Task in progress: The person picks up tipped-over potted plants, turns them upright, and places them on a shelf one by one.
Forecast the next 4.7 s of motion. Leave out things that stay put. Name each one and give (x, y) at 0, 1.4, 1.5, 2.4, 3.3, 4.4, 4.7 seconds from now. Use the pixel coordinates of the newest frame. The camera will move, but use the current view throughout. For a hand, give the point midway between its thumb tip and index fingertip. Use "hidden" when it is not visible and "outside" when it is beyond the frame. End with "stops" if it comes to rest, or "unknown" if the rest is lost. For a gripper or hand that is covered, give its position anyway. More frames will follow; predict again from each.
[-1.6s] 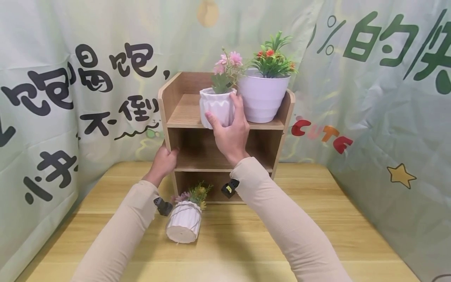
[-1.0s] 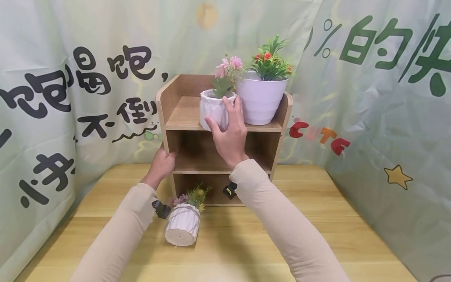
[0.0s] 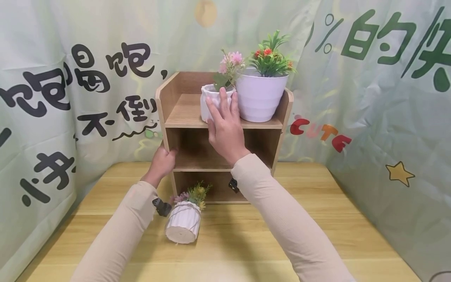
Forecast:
left hand: (179, 150) (179, 150) (179, 150) (179, 149) (177, 145) (186, 192) (191, 199)
right hand: (211, 108) (228, 113) (234, 115) (284, 126) (282, 129) stops

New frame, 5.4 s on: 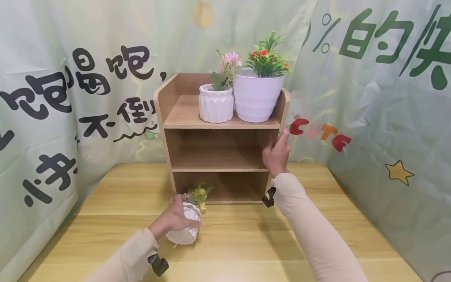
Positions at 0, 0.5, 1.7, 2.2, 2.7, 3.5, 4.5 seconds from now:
twine-tied white pot with yellow and pink flowers: (186, 218) (188, 220) (196, 222) (199, 220) (200, 217) (201, 207) (194, 186)
left hand: (196, 212) (196, 217) (203, 221) (204, 218) (206, 216) (207, 206) (197, 187)

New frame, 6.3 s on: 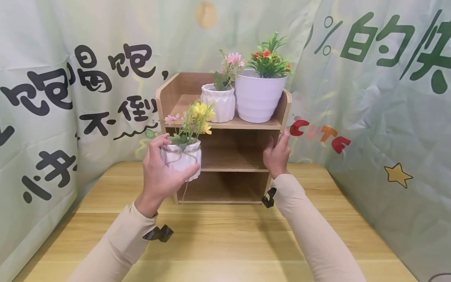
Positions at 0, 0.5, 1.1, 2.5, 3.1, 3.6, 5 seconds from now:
twine-tied white pot with yellow and pink flowers: (183, 154) (182, 144) (183, 137) (184, 121) (187, 111) (187, 106) (187, 99)
left hand: (186, 156) (186, 147) (187, 138) (190, 123) (194, 113) (195, 109) (203, 103)

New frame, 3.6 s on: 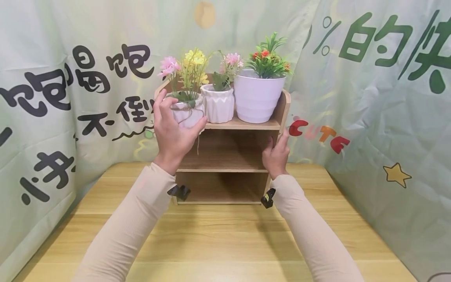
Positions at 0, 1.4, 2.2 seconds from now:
twine-tied white pot with yellow and pink flowers: (186, 107) (186, 99) (184, 96)
left hand: (194, 109) (202, 103) (198, 97)

